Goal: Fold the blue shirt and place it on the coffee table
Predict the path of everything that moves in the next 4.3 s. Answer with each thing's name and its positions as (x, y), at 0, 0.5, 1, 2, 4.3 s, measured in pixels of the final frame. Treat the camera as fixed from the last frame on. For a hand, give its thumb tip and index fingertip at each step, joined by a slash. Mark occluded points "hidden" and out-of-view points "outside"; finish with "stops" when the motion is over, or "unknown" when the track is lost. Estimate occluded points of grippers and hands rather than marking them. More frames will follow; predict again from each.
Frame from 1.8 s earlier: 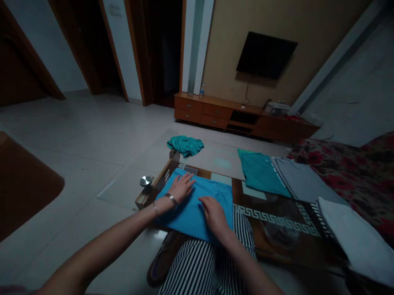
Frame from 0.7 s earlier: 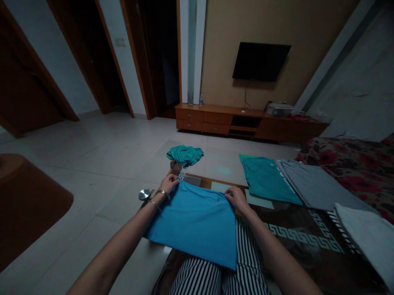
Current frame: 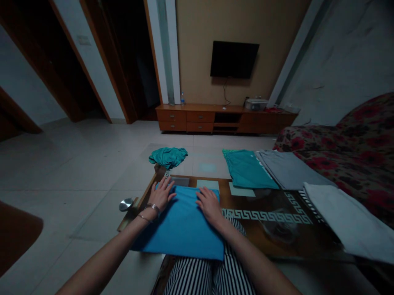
bright blue T-shirt: (182, 223) (185, 219) (183, 224) (183, 235) (199, 214)
left hand: (173, 192)/(173, 182) (173, 196)/(171, 186) (150, 211)/(153, 197) (134, 257)/(141, 256) (213, 166)/(211, 165)
right hand: (198, 200)/(197, 193) (209, 204)/(209, 195) (227, 265)/(212, 250) (222, 264)/(217, 263) (229, 224)/(227, 226)

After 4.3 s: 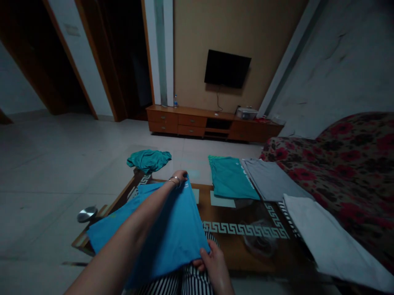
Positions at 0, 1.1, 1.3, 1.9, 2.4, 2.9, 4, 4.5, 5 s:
bright blue T-shirt: (169, 229) (172, 233) (165, 234) (171, 239) (173, 241) (172, 241) (173, 238) stops
left hand: (193, 175)/(191, 173) outside/(203, 251) outside/(197, 260) (156, 240)/(158, 224) (166, 227)/(165, 214) (165, 246)/(173, 235) (150, 249)/(160, 241) (147, 248)/(155, 242) (145, 252)/(146, 238)
right hand: (199, 244)/(199, 245) (202, 201)/(201, 198) (181, 196)/(179, 194) (159, 200)/(160, 197) (169, 202)/(174, 197) (180, 206)/(186, 201) (156, 199)/(157, 199) (156, 199)/(154, 196) (159, 196)/(156, 194)

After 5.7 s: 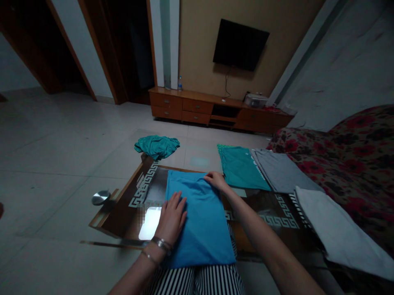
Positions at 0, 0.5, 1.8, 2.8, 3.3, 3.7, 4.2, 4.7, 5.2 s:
bright blue T-shirt: (198, 220) (194, 219) (194, 216) (278, 166) (249, 155) (239, 167) (238, 165) (236, 166) (240, 162)
left hand: (184, 211)/(186, 199) (177, 177)/(176, 175) (178, 178)/(182, 172) (269, 144)/(270, 142) (242, 133)/(244, 132) unknown
right hand: (206, 178)/(206, 178) (211, 171)/(211, 171) (216, 178)/(216, 175) (308, 147)/(303, 145) (267, 136)/(265, 135) (249, 146)/(248, 143) (259, 146)/(258, 141) (237, 147)/(237, 145) (258, 153)/(254, 152)

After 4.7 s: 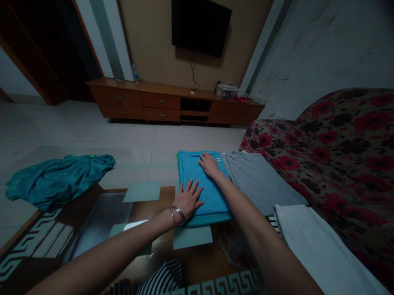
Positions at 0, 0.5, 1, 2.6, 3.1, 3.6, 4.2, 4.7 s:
bright blue T-shirt: (203, 185) (206, 182) (207, 182) (208, 204) stops
teal Suzhou Marathon T-shirt: (60, 179) (60, 179) (60, 179) (81, 206) outside outside outside outside
left hand: (204, 202)/(204, 189) (200, 203)/(200, 189) (186, 214)/(188, 214) outside outside unknown
right hand: (200, 161)/(200, 156) (226, 169)/(222, 167) (239, 205)/(240, 200) unknown

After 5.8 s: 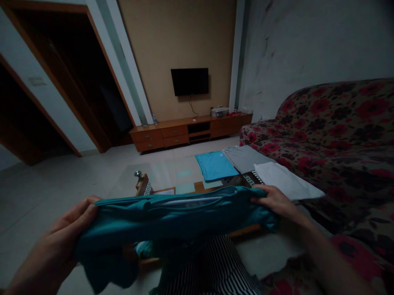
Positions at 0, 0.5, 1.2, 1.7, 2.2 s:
teal Suzhou Marathon T-shirt: (179, 225) (168, 215) (161, 208) (162, 204) (168, 203)

